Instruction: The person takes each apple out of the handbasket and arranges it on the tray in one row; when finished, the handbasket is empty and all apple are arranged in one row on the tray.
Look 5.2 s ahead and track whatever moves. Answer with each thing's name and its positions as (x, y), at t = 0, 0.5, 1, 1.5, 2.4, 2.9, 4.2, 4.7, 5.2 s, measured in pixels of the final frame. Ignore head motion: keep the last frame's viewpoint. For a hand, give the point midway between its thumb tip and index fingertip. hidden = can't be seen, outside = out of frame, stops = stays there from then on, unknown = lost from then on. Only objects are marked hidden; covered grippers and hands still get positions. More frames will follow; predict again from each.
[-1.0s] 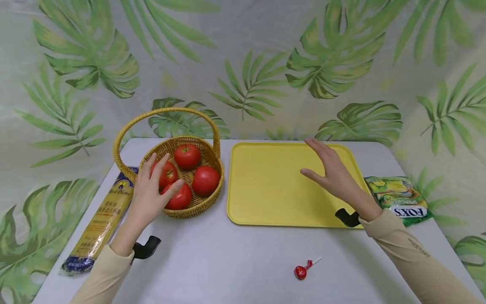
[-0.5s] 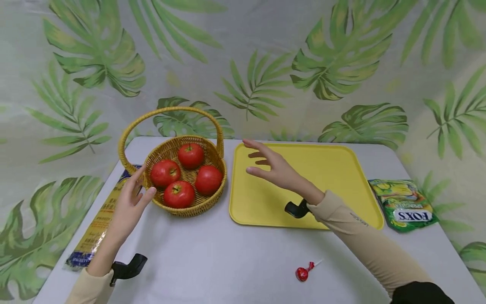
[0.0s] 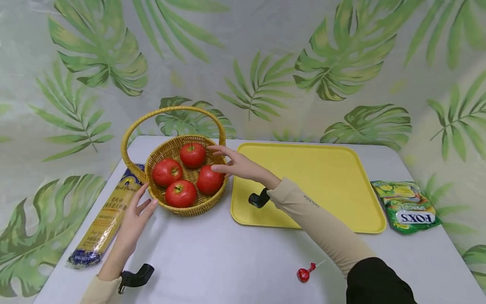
red apple: (210, 180) (210, 180) (208, 179) (203, 177) (216, 167) (247, 164) (253, 176) stops
right hand: (214, 157) (201, 168) (202, 174) (202, 174) (222, 158) (254, 157) (260, 169) (245, 163) (201, 174)

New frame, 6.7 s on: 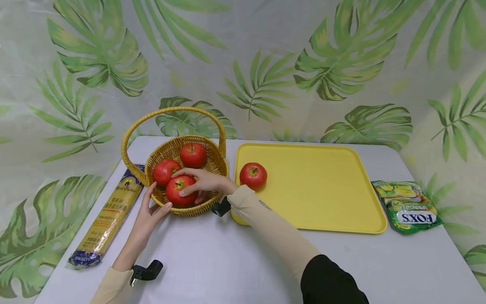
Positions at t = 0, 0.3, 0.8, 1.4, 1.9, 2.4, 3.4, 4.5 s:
red apple: (181, 191) (189, 182) (211, 167) (263, 156) (288, 167) (286, 176) (283, 180) (283, 180)
right hand: (181, 185) (189, 175) (212, 160) (265, 150) (289, 160) (288, 170) (278, 161) (196, 146)

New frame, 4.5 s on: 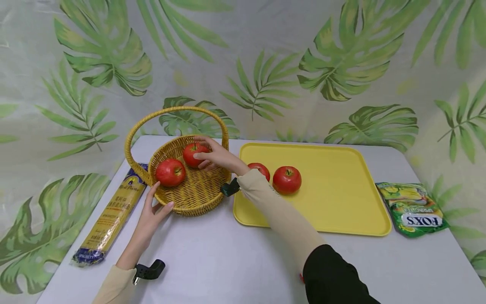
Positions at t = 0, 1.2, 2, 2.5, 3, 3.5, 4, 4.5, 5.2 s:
red apple: (196, 155) (195, 155) (190, 153) (197, 156) (235, 163) (288, 162) (327, 174) (321, 183) (322, 184)
right hand: (199, 146) (199, 149) (193, 145) (201, 148) (241, 155) (295, 155) (335, 166) (330, 177) (333, 169)

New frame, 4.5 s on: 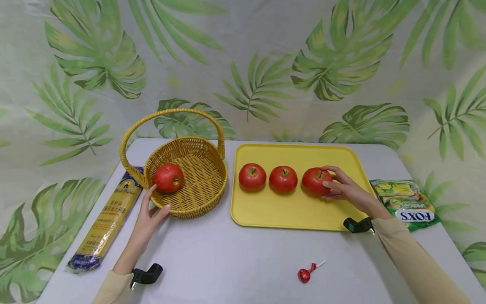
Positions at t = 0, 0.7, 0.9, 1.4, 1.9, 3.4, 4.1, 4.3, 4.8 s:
red apple: (169, 178) (169, 178) (169, 178) (169, 178) (169, 178) (168, 180) (172, 178) (176, 173) (195, 163)
right hand: (325, 175) (328, 168) (319, 166) (262, 167) (211, 166) (171, 180) (171, 172) (176, 165) (198, 154)

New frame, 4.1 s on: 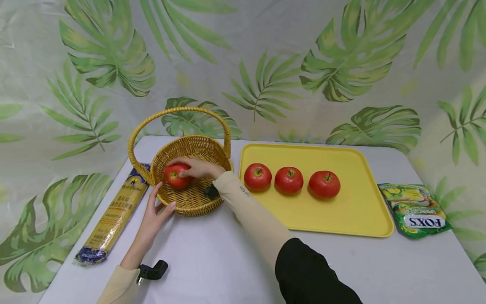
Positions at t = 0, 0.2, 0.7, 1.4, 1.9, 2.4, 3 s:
red apple: (178, 176) (182, 171) (201, 162) (268, 161) (321, 160) (357, 170) (364, 186)
right hand: (177, 170) (182, 163) (205, 152) (274, 151) (329, 151) (365, 162) (373, 177)

